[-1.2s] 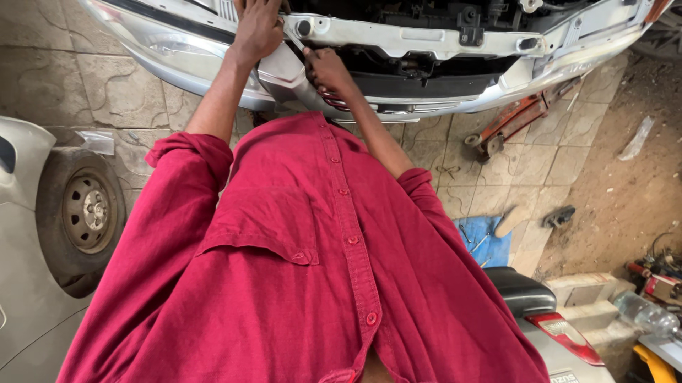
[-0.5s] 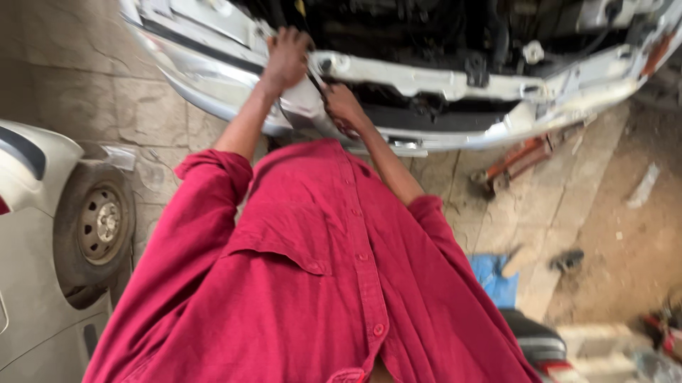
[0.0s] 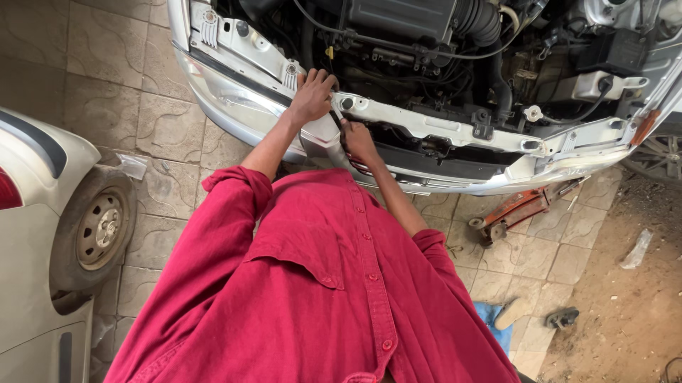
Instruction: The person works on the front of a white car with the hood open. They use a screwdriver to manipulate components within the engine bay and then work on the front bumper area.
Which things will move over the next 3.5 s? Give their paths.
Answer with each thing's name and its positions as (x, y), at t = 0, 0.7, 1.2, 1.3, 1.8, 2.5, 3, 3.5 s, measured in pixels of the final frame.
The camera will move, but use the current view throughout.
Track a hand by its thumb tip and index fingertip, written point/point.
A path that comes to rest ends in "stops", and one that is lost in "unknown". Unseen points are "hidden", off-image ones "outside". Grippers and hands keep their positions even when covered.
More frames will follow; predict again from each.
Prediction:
left hand: (326, 100)/(334, 87) (327, 98)/(333, 87) (326, 97)/(333, 84) (326, 97)/(332, 86) (328, 99)/(333, 87) (327, 98)/(333, 88) (328, 102)/(335, 91) (330, 108)/(336, 101)

